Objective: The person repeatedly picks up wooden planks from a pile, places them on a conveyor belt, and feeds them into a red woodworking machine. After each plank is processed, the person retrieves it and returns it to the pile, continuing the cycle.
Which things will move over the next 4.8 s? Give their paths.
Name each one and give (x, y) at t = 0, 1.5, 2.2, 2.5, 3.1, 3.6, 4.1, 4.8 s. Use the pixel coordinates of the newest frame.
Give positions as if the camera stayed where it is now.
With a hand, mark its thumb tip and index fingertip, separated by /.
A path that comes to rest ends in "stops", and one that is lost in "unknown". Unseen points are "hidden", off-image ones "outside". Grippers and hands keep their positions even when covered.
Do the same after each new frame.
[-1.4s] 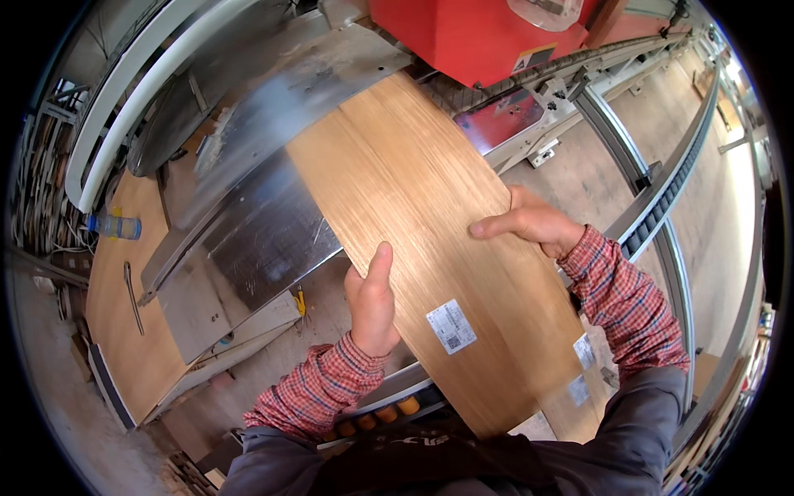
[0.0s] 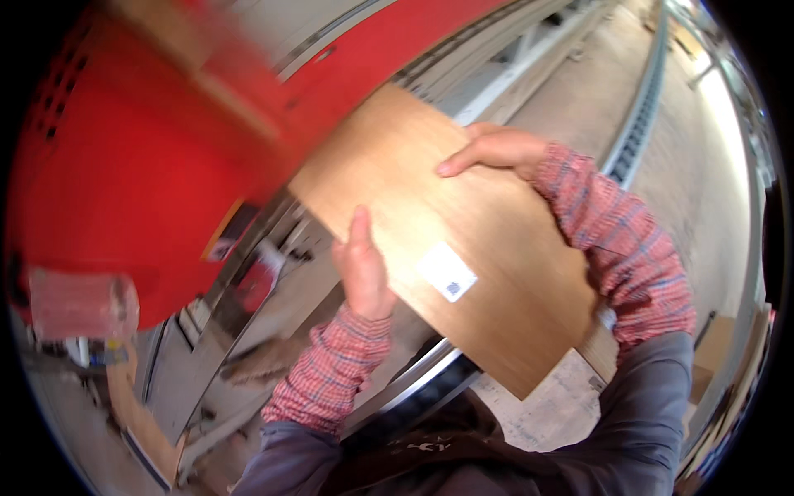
left hand: (352, 213)/(362, 201) outside outside outside outside outside outside outside
right hand: (434, 175)/(425, 169) outside outside outside outside outside outside outside

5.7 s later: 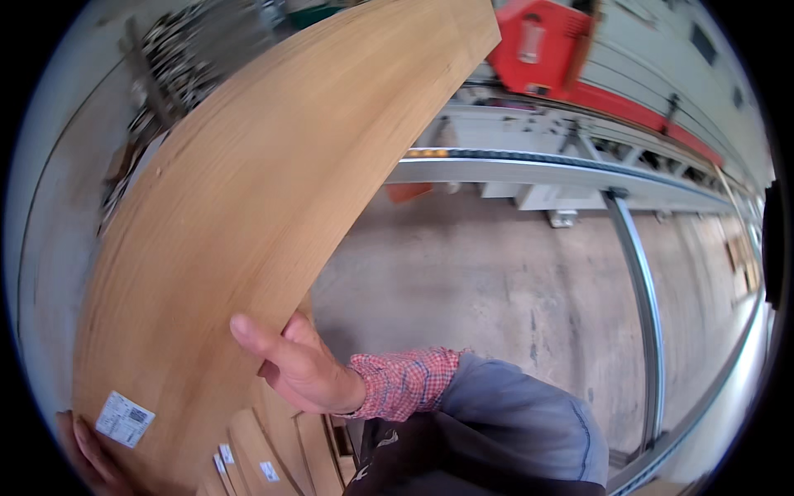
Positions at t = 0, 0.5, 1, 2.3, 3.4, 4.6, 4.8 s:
long wooden plank with label: (248, 211) (745, 270) hidden hidden (587, 249) (510, 171) (511, 171)
left hand: (70, 409)/(82, 419) (201, 186)/(140, 62) (734, 315)/(743, 284) unknown
right hand: (244, 316)/(215, 284) (699, 289)/(675, 197) unknown

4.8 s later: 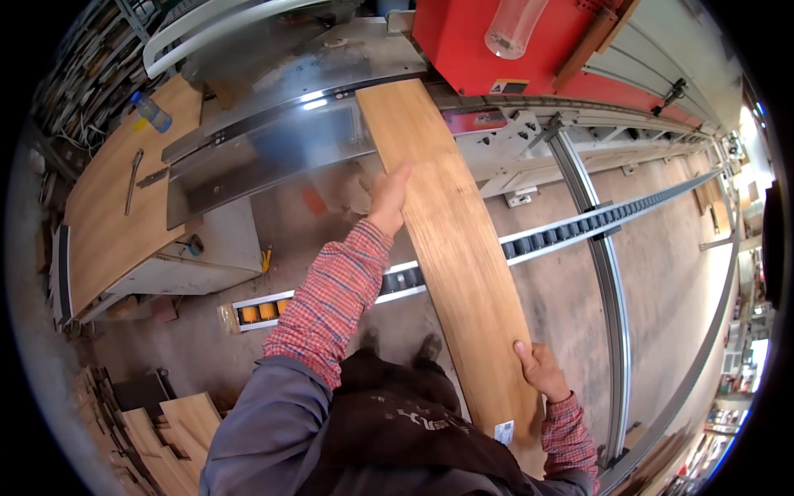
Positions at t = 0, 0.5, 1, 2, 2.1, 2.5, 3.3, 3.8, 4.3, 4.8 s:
long wooden plank with label: (457, 254) (452, 239) (451, 226) (504, 216) (519, 212) (563, 208) (636, 187) hidden hidden hidden
left hand: (407, 161)/(412, 165) (409, 154)/(414, 157) (411, 158)/(415, 158) (469, 149)/(469, 149) (486, 145)/(484, 144) (528, 138)/(523, 138) (593, 131)/(581, 130) (345, 431)/(330, 426) outside outside
right hand: (517, 343)/(515, 357) (518, 335)/(512, 355) (519, 340)/(515, 358) (566, 317)/(556, 336) (581, 306)/(570, 324) (614, 282)/(604, 301) (650, 237)/(651, 232) (478, 343)/(472, 337) (389, 410)/(387, 402) (242, 471)/(224, 452)

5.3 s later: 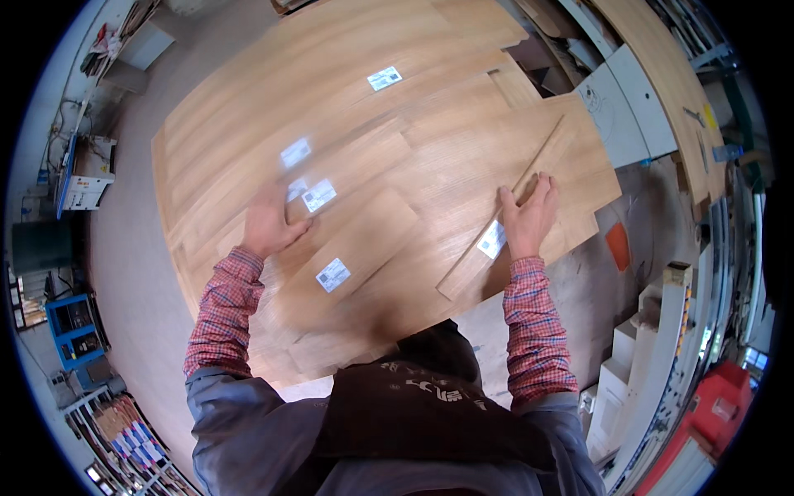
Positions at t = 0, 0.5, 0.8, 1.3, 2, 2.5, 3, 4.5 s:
pair of narrow wooden strips: (314, 195) (435, 224) (508, 245) (533, 259) (550, 213) (547, 195) (581, 223) (674, 366)
narrow wooden strip with label: (506, 223) (506, 223) (506, 223) (506, 223) (506, 223) (508, 214) (575, 236) (673, 351)
short wooden board with label: (342, 265) (342, 265) (342, 265) (342, 265) (343, 262) (379, 217) (407, 233) (694, 303)
left hand: (306, 219)/(289, 180) (423, 259)/(398, 221) (487, 258)/(474, 237) (516, 290)/(516, 260) (354, 289)/(328, 247) (396, 243)/(369, 201) (408, 247)/(396, 197) (693, 315)/(706, 299)
right hand: (506, 191)/(544, 174) (468, 239)/(473, 223) (506, 243)/(503, 231) (533, 242)/(517, 238) (549, 174)/(555, 168) (527, 168)/(562, 157) (574, 177)/(601, 163) (684, 350)/(683, 356)

